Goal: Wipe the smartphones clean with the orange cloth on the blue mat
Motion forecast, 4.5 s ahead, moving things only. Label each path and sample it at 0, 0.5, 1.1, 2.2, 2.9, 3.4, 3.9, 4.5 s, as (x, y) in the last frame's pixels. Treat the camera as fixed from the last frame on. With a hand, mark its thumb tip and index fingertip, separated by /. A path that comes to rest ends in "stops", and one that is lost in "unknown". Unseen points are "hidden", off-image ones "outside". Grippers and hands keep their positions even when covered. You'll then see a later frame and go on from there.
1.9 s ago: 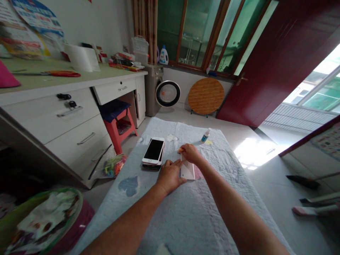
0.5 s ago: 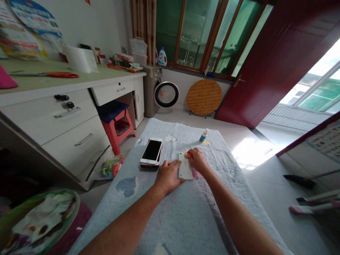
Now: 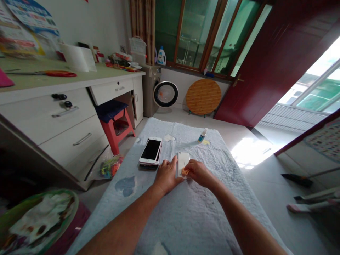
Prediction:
orange cloth: (185, 171) (178, 152) (178, 172) (183, 175) (180, 163) (178, 156) (178, 161) (179, 164)
small white smartphone: (183, 164) (184, 167) (184, 160) (184, 162) (184, 157) (184, 169) (185, 170) (187, 172)
left hand: (182, 179)/(178, 158) (183, 179)/(180, 162) (180, 177)/(176, 156) (183, 176)/(180, 158) (180, 178)/(178, 153) (181, 179)/(177, 154) (181, 176)/(178, 164) (182, 176)/(186, 176)
right hand: (187, 172)/(184, 174) (179, 153)/(176, 154) (179, 174)/(175, 175) (184, 176)/(181, 180) (178, 175)/(176, 173) (177, 156)/(176, 158) (178, 161)/(175, 162) (178, 165)/(176, 167)

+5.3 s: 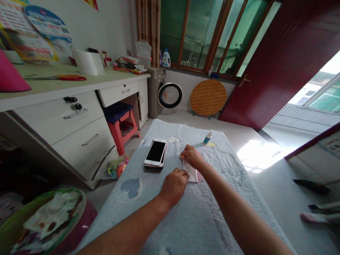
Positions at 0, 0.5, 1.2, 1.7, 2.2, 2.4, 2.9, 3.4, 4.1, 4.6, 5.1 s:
orange cloth: (182, 157) (185, 161) (186, 155) (183, 166) (183, 153) (188, 155) (185, 157) (185, 158) (188, 163) (195, 155) (190, 153)
right hand: (183, 157)/(181, 158) (187, 161)/(184, 163) (187, 157)/(183, 158) (184, 168)/(182, 170) (186, 154)/(183, 156) (190, 156)/(187, 157) (186, 160)/(184, 161) (186, 162)/(184, 162) (190, 163)/(189, 166) (197, 157)/(195, 159) (192, 154)/(189, 155)

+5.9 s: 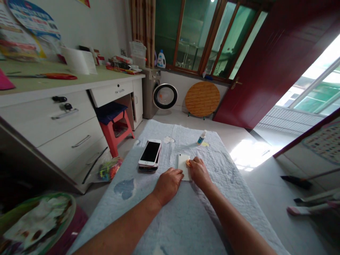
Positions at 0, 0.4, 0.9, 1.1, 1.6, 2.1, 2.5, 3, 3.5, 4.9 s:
orange cloth: (189, 163) (191, 164) (188, 160) (181, 155) (187, 172) (191, 160) (194, 178) (189, 184) (182, 182) (179, 175)
left hand: (182, 178)/(184, 179) (181, 179)/(182, 179) (182, 178)/(184, 178) (182, 179)/(185, 178) (178, 177)/(183, 170) (179, 179)/(183, 174) (179, 179)/(183, 174) (177, 176)/(183, 173) (177, 176)/(184, 173) (175, 182)/(178, 159)
right hand: (191, 165)/(188, 168) (191, 163)/(191, 170) (189, 161)/(188, 165) (183, 159)/(182, 160) (187, 173)/(186, 176) (191, 160)/(192, 167) (192, 174)/(194, 183) (194, 184)/(190, 185) (184, 182)/(184, 182) (182, 175)/(182, 177)

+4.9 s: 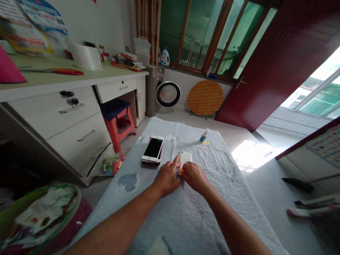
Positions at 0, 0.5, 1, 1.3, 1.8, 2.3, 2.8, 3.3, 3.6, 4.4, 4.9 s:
orange cloth: (181, 171) (180, 170) (185, 161) (182, 170) (182, 150) (186, 160) (188, 171) (203, 165) (206, 168) (207, 172) (210, 171)
left hand: (177, 178)/(180, 155) (180, 177)/(180, 156) (180, 174)/(182, 158) (180, 173)/(180, 153) (179, 172)/(180, 153) (183, 174)/(186, 165) (184, 176)/(185, 166) (184, 177)/(185, 167) (186, 180)/(185, 165) (195, 182)/(186, 167) (192, 178)/(186, 156)
right hand: (183, 171)/(183, 173) (182, 170)/(182, 171) (187, 163)/(186, 165) (184, 169)/(182, 171) (183, 151)/(182, 153) (188, 162)/(186, 165) (189, 171)/(187, 175) (205, 164)/(205, 162) (210, 166)/(207, 166) (210, 162)/(206, 168) (213, 162)/(209, 162)

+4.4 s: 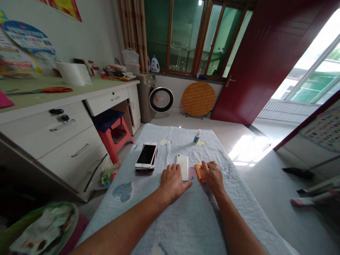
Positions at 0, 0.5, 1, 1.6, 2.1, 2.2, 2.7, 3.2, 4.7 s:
small white smartphone: (182, 167) (182, 167) (185, 158) (195, 156) (214, 153) (214, 155) (213, 159) stops
left hand: (190, 184)/(181, 169) (188, 180)/(180, 158) (184, 161)/(184, 163) (199, 172)/(195, 159) (187, 176)/(188, 168) (185, 177)/(186, 169) (185, 179)/(186, 171) (185, 178)/(187, 171) (154, 161)/(143, 154)
right hand: (203, 162)/(201, 169) (205, 162)/(203, 162) (197, 165)/(195, 161) (195, 164)/(193, 158) (208, 159)/(214, 154) (210, 160)/(216, 155) (210, 162)/(215, 159) (209, 163)/(216, 159) (209, 163)/(212, 156)

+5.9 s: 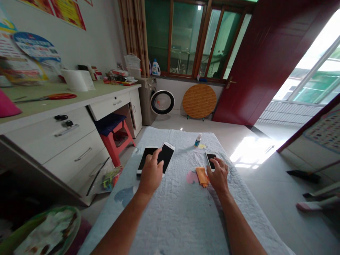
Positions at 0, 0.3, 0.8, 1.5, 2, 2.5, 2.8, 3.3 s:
orange cloth: (202, 176) (202, 176) (198, 176) (191, 168) (187, 173) (187, 172) (185, 181) (188, 172)
white smartphone with black screen: (165, 158) (181, 170) (182, 171) (184, 174) stops
left hand: (161, 161)/(162, 150) (176, 172)/(178, 163) (176, 174)/(179, 164) (187, 192)/(180, 172) (188, 190)/(182, 172) stops
right hand: (209, 166)/(210, 161) (204, 168)/(202, 166) (199, 171)/(200, 174) (192, 169)/(192, 171) (191, 177)/(187, 174) (190, 176)/(186, 175) (188, 184)/(184, 186) (192, 175)/(186, 173)

